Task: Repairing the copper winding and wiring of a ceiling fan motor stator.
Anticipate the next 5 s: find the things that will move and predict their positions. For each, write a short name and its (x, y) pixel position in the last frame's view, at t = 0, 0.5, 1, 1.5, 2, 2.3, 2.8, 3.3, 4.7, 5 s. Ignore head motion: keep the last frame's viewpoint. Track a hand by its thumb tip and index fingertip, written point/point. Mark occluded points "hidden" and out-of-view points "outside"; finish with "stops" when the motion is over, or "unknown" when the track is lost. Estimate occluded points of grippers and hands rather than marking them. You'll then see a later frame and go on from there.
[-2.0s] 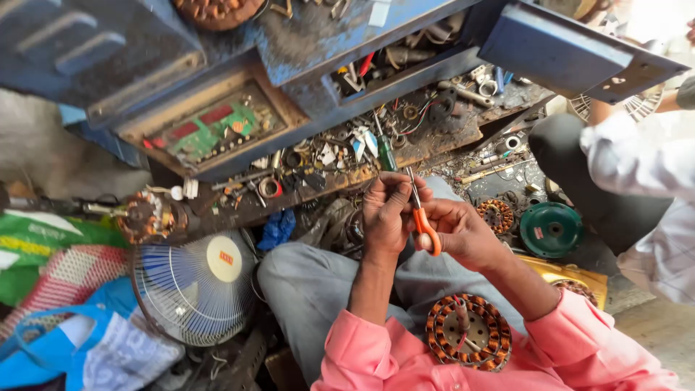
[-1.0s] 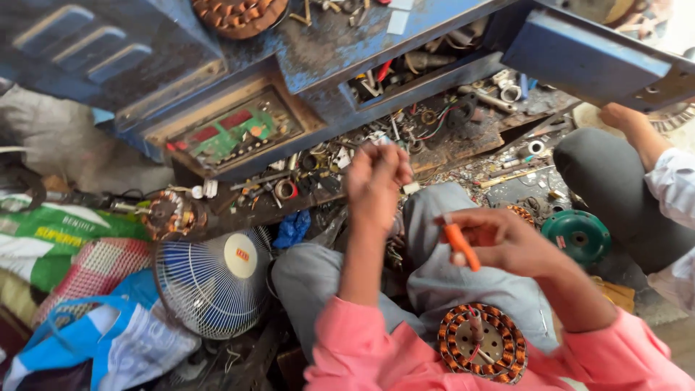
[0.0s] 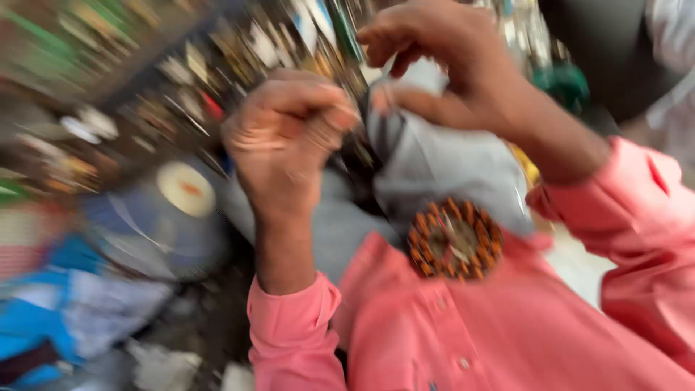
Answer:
copper-wound fan stator with shaft and red wires: (454, 239) (453, 205) (450, 225) (444, 212) (447, 213) (447, 214) (445, 211) stops
left hand: (333, 98)/(323, 100) (448, 199)/(433, 168) (459, 211)/(448, 204) (452, 275)/(481, 262) (477, 269)/(504, 253) (483, 267)/(506, 254) (474, 268)/(490, 256) (472, 252)/(469, 242) (465, 247)/(458, 243) (464, 247)/(457, 244)
right hand: (385, 98)/(377, 43) (518, 195)/(516, 195) (504, 248)/(484, 241) (509, 232)/(497, 221) (504, 244)/(488, 233) (517, 244)/(505, 237) (484, 257)/(474, 246) (483, 241)/(475, 239) (481, 227)/(472, 222) (482, 228)/(473, 221)

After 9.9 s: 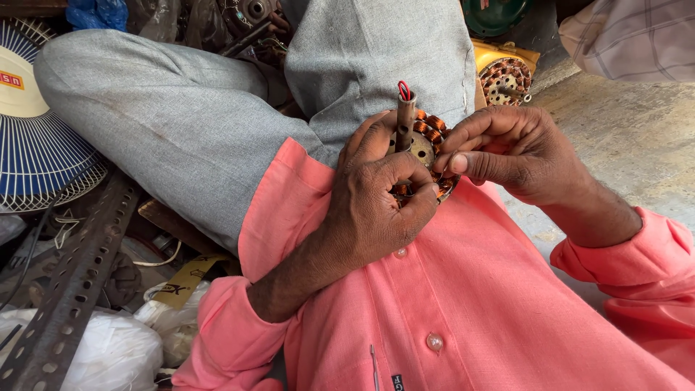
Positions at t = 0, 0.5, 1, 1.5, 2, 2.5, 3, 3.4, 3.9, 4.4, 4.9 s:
right hand: (461, 162)/(449, 152) (460, 165)/(448, 155) (462, 166)/(450, 153) (460, 178)/(450, 153) (466, 166)/(455, 153) (463, 170)/(454, 162) (459, 176)/(450, 169) (458, 172)/(451, 170) (454, 169)/(453, 177) stops

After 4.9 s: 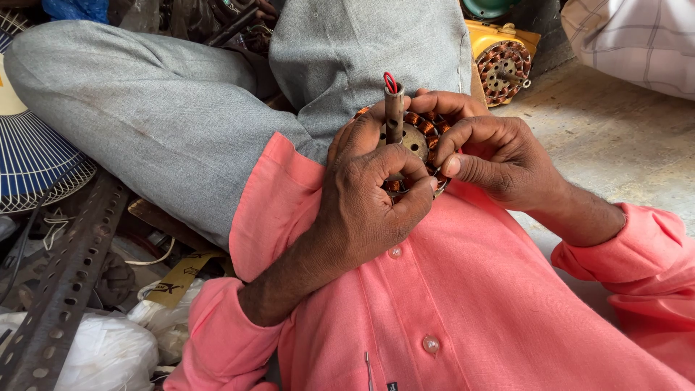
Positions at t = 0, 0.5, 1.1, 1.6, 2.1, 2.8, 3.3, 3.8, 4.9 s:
copper-wound fan stator with shaft and red wires: (402, 148) (402, 148) (401, 149) (400, 148) (404, 149) (404, 150) (404, 150) (404, 154) (400, 165)
left hand: (425, 183)/(414, 179) (427, 183)/(414, 179) (425, 182)/(414, 179) (435, 189)/(419, 176) (428, 184)/(416, 178) (426, 182)/(416, 178) (426, 181)/(415, 177) (420, 193)/(413, 187) (417, 203)/(413, 181)
right hand: (445, 171)/(442, 171) (447, 169)/(441, 168) (448, 171)/(439, 170) (444, 172)/(439, 174) (449, 166)/(444, 171) (447, 170)/(439, 175) (444, 178)/(437, 173) (437, 191)/(430, 179) (422, 200)/(433, 175)

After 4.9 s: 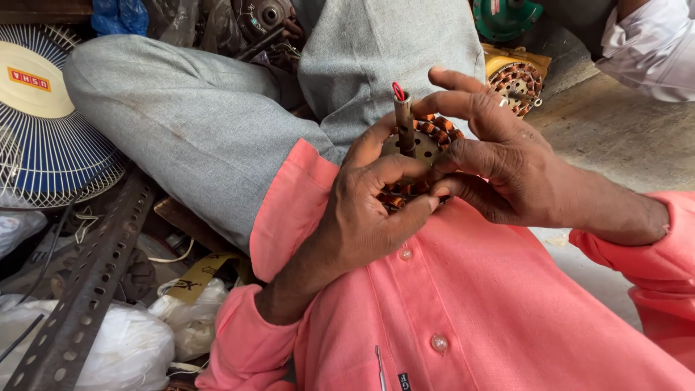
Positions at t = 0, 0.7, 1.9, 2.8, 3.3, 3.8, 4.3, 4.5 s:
left hand: (430, 197)/(427, 175) (427, 183)/(430, 164) (429, 197)/(425, 181) (427, 197)/(419, 184) (425, 193)/(421, 174) (419, 192)/(417, 178) (418, 195)/(417, 171) (415, 188)/(418, 173)
right hand: (435, 193)/(446, 168) (432, 176)/(433, 170) (450, 197)/(443, 184) (437, 171)/(441, 171) (464, 182)/(437, 183) (455, 154)/(456, 157) (461, 185)/(434, 175) (440, 185)/(432, 171)

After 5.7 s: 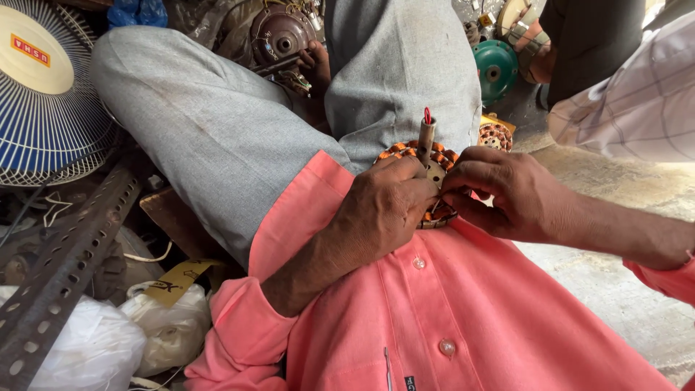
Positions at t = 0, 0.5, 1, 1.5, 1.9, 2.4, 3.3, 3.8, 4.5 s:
left hand: (427, 198)/(427, 199) (432, 204)/(426, 197) (426, 201)/(427, 195) (429, 205)/(423, 202) (431, 204)/(421, 194) (430, 201)/(419, 194) (417, 197)/(413, 191) (428, 194)/(429, 184) (429, 198)/(429, 192)
right hand: (453, 207)/(447, 191) (448, 195)/(442, 201) (466, 196)/(442, 194) (445, 195)/(450, 194) (452, 207)/(436, 186) (454, 205)/(444, 192) (448, 208)/(443, 196) (443, 198)/(447, 187) (453, 205)/(446, 189)

